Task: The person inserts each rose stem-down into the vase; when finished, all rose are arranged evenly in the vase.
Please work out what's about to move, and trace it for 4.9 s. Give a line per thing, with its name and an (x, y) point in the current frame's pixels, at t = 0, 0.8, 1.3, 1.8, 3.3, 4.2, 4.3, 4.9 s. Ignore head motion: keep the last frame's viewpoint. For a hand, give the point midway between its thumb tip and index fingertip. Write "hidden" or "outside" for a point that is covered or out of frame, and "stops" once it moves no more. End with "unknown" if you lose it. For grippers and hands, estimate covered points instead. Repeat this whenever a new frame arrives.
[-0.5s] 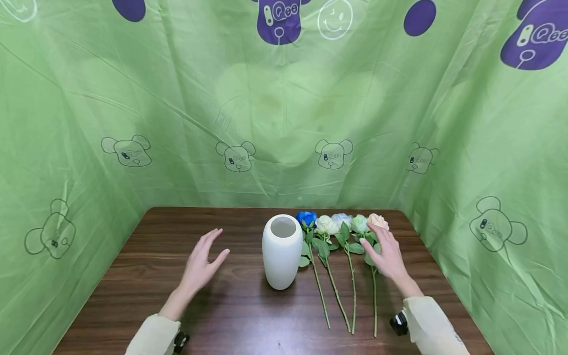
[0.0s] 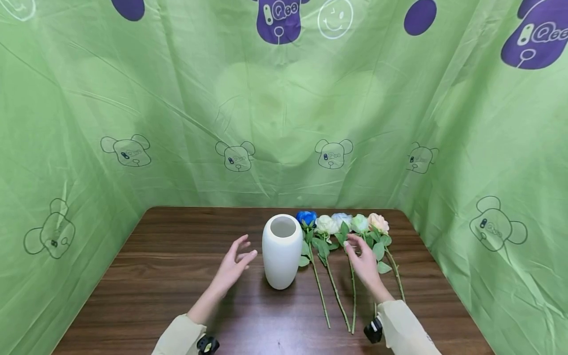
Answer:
deep blue rose: (307, 219) (307, 219) (306, 218) (305, 215) (363, 155) (403, 106) (376, 104) (273, 150)
left hand: (250, 245) (265, 254) (266, 254) unknown
right hand: (346, 240) (315, 265) (314, 271) (318, 269) (336, 231) (328, 185) (320, 189) (290, 224)

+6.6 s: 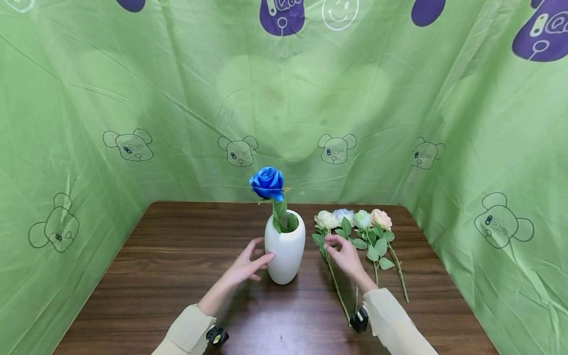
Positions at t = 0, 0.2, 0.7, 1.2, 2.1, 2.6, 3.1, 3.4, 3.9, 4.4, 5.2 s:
cream white rose: (326, 220) (326, 220) (326, 220) (325, 213) (359, 166) (394, 147) (414, 128) (375, 121) (304, 145) (302, 191) (302, 192)
right hand: (325, 244) (328, 257) (329, 266) (327, 257) (339, 232) (354, 207) (350, 185) (323, 193) (296, 218) (301, 227) (335, 233)

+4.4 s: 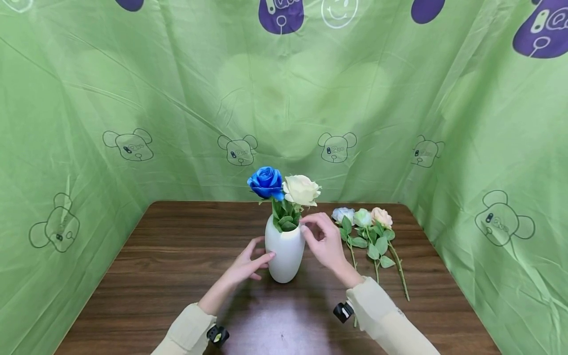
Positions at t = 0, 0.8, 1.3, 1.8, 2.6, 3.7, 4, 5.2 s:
pale blue rose: (343, 214) (343, 214) (343, 214) (343, 214) (342, 214) (339, 213) (343, 198) (413, 157)
right hand: (301, 226) (335, 232) (345, 242) (353, 247) (354, 256) (343, 256) (342, 246) (365, 208)

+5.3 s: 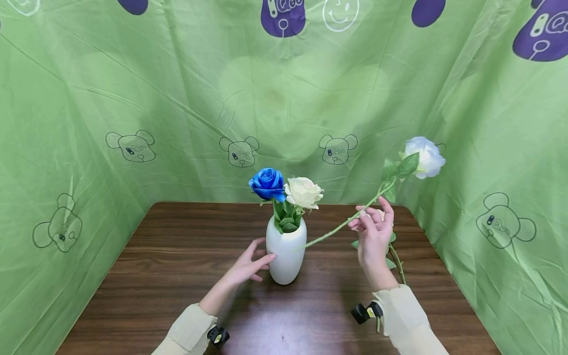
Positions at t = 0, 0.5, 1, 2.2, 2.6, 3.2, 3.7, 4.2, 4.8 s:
pale blue rose: (424, 158) (454, 138) (339, 119) (247, 170) (273, 219) (265, 218) (259, 201) (262, 202) (268, 201)
right hand: (370, 205) (372, 192) (314, 196) (286, 225) (291, 220) (278, 227) (275, 221) (277, 223) (309, 218)

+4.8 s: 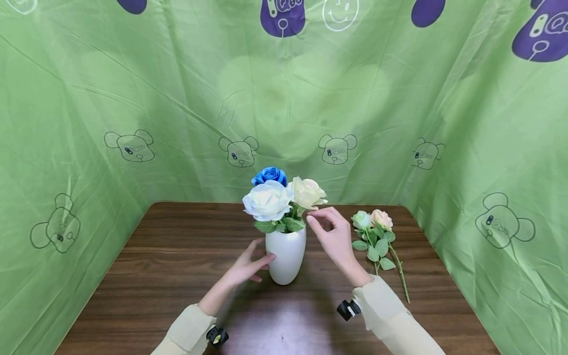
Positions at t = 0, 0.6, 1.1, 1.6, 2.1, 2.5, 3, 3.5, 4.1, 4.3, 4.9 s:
light green rose: (361, 220) (361, 220) (361, 220) (361, 220) (364, 223) (363, 223) (358, 225) (351, 225) (341, 225) (342, 224) (340, 209)
right hand: (308, 218) (338, 223) (362, 233) (375, 252) (378, 262) (378, 260) (371, 261) (364, 255) (353, 257) (352, 257) (351, 242)

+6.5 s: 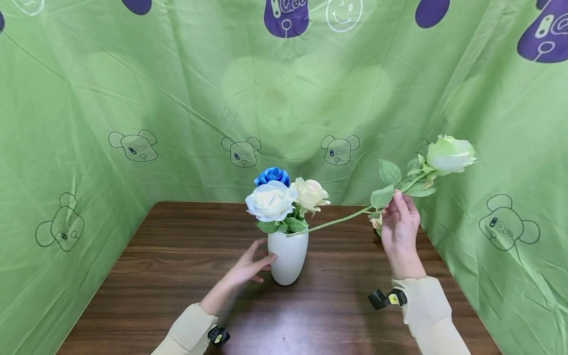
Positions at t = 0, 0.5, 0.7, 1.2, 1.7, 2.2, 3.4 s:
light green rose: (450, 155) (440, 129) (394, 123) (311, 150) (293, 166) (281, 161) (284, 182)
right hand: (398, 193) (384, 182) (357, 181) (309, 205) (298, 219) (294, 212) (297, 232)

